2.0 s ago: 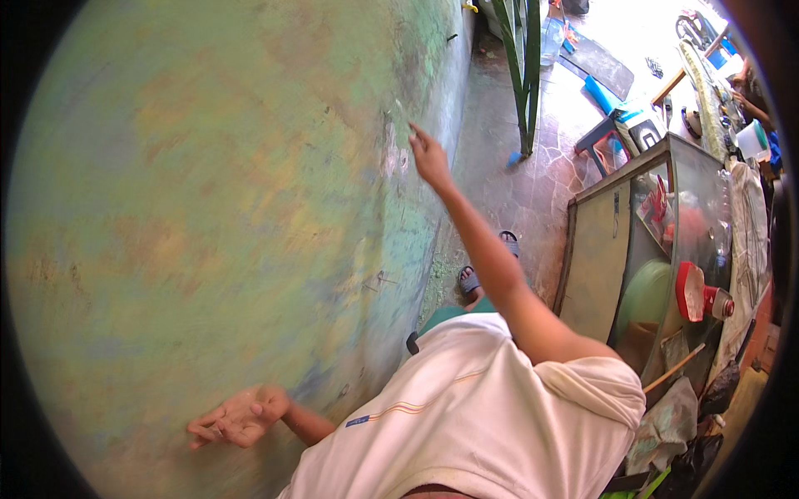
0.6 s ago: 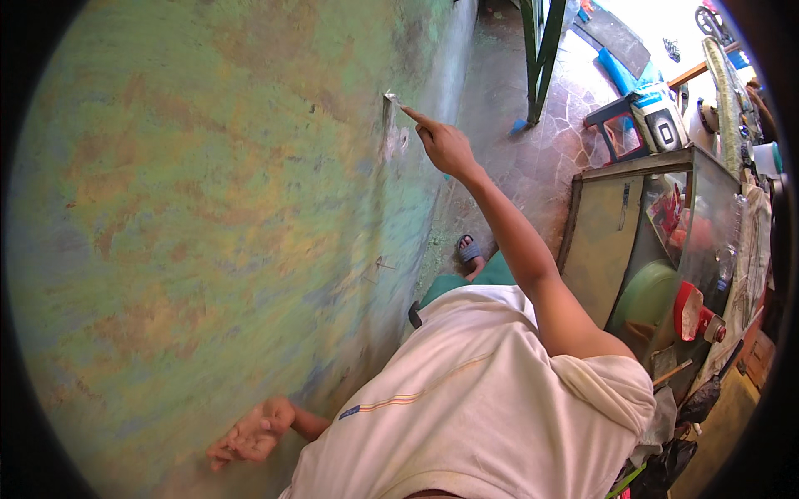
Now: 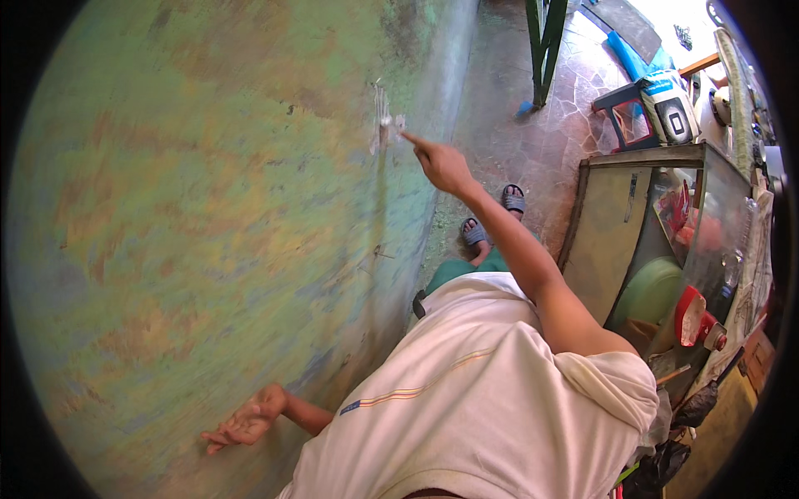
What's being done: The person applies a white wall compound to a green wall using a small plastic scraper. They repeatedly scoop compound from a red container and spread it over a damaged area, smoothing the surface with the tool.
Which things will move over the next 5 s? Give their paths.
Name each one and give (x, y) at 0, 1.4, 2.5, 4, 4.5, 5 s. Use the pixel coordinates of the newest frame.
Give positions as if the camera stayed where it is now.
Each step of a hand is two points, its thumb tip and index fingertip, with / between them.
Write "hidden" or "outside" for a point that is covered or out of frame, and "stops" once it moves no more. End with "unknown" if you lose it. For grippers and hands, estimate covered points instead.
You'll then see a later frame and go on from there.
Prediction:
metal putty knife: (397, 130) (405, 135) (392, 157) (423, 260) (556, 327) (647, 412)
left hand: (246, 409)/(217, 427) (242, 408)/(210, 421) (251, 343)/(220, 365) (364, 386)/(365, 366) (462, 270)/(466, 262) (570, 301)/(575, 290)
right hand: (417, 148)/(403, 131) (402, 160)/(409, 134) (389, 181)/(390, 170) (425, 261)/(425, 256) (550, 321)/(553, 307) (632, 395)/(625, 387)

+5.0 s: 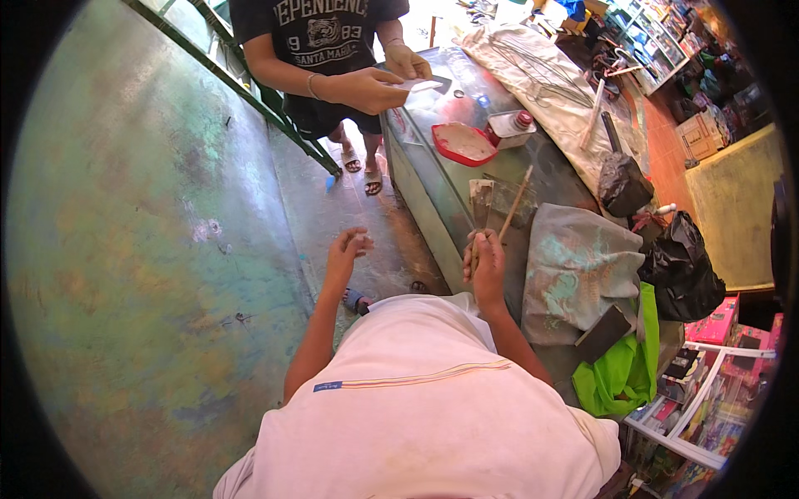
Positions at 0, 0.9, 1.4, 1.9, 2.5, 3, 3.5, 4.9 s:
metal putty knife: (481, 210) (547, 202) (548, 202) (539, 189) (517, 211) (517, 211) hidden hidden
red container of wall compound: (463, 143) (463, 143) (463, 143) (463, 143) (422, 155) (400, 169) (364, 198) (186, 228)
clear plastic scraper: (417, 86) (417, 86) (417, 86) (417, 86) (417, 86) (417, 86) (323, 157) (207, 207)
left hand: (358, 236)/(365, 231) (384, 188)/(396, 183) (413, 200)/(421, 195) (397, 214)/(404, 208) (381, 176)/(401, 166) (370, 170)/(405, 150) (350, 203)/(366, 171) (198, 247)/(199, 221)
right hand: (481, 233)/(469, 238) (539, 225)/(532, 216) (535, 220)/(554, 208) (529, 202)/(554, 190) (475, 217)/(476, 212) (393, 130)/(366, 105) (339, 159)/(315, 154) (232, 207)/(214, 206)

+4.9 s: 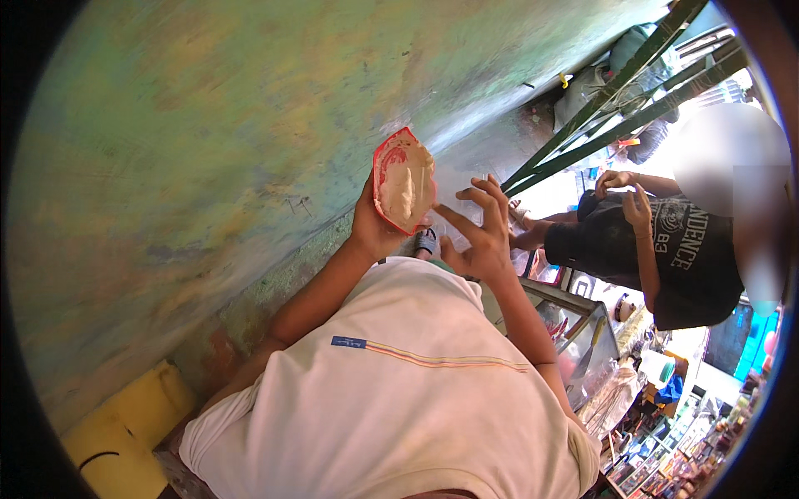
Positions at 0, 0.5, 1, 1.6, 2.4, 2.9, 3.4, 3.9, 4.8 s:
red container of wall compound: (403, 182) (415, 190) (400, 191) (387, 205) (375, 206) (378, 214) stops
clear plastic scraper: (439, 195) (430, 223) (415, 197) (427, 122) (431, 88) (429, 90) (416, 82) (418, 97) (431, 94)
left hand: (377, 167)/(413, 157) (380, 187)/(410, 177) (379, 187)/(401, 186) (363, 190)/(385, 190) (359, 191)/(382, 187) (366, 202)/(389, 203) (362, 202)/(384, 199) stops
right hand: (446, 231)/(444, 209) (448, 209)/(441, 197) (430, 200)/(422, 186) (428, 158)/(435, 144) (423, 137)/(416, 126) (418, 136)/(414, 127) (409, 135)/(407, 125) (411, 141)/(422, 128) (429, 135)/(432, 126)

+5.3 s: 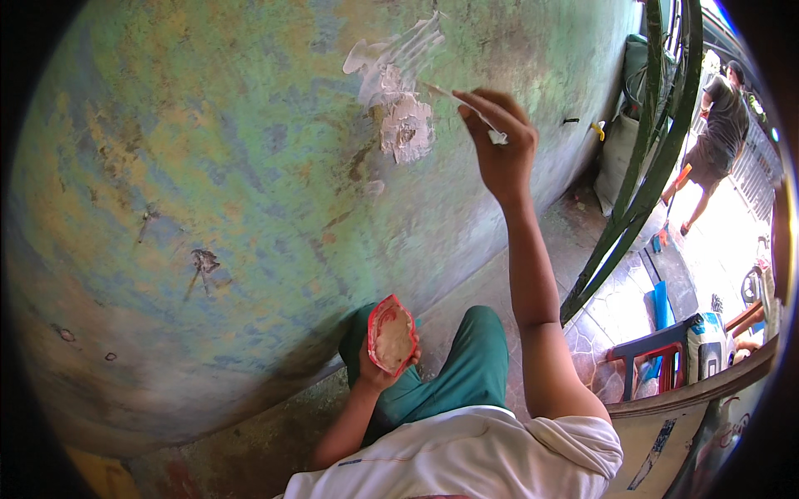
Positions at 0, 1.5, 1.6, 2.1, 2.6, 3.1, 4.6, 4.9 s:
clear plastic scraper: (464, 107) (414, 158) (414, 158) (439, 145) (419, 135) (431, 142) (439, 159) (446, 159)
right hand: (461, 110)/(458, 90) (415, 178)/(403, 160) (414, 179)/(402, 160) (441, 171)/(431, 150) (419, 169)/(408, 134) (427, 183)/(414, 146) (438, 199)/(420, 161) (446, 195)/(420, 160)

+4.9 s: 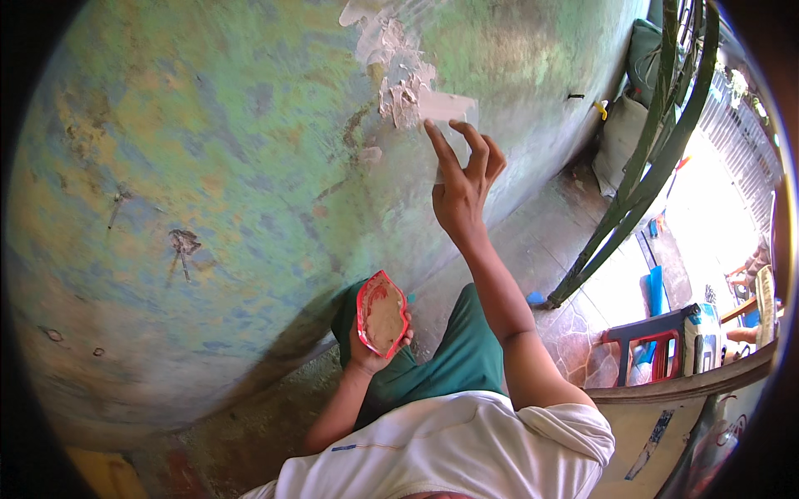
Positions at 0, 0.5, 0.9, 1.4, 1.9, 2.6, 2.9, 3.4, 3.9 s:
clear plastic scraper: (448, 126) (437, 128) (434, 113) (449, 125) (432, 136) (408, 118) (409, 135) (435, 139) (426, 24)
right hand: (447, 166)/(421, 126) (444, 169)/(418, 130) (455, 151)/(415, 123) (458, 154)/(430, 126) (436, 182)/(428, 129) (410, 147)/(396, 106) (414, 164)/(395, 123) (431, 175)/(421, 135) (445, 64)/(417, 21)

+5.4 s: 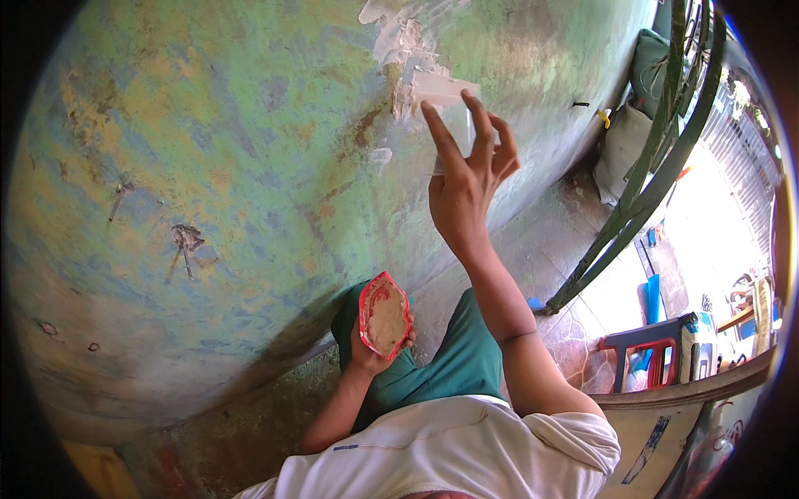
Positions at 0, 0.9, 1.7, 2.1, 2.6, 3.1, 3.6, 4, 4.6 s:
clear plastic scraper: (446, 110) (453, 113) (411, 148) (417, 145) (444, 132) (475, 105) (474, 79) (456, 76) (467, 78)
right hand: (454, 170)/(424, 123) (448, 161)/(441, 109) (414, 185)/(400, 141) (420, 183)/(410, 134) (430, 179)/(424, 132) (479, 114)/(475, 100) (471, 80)/(467, 78) (464, 77)/(461, 73) (473, 78)/(470, 79)

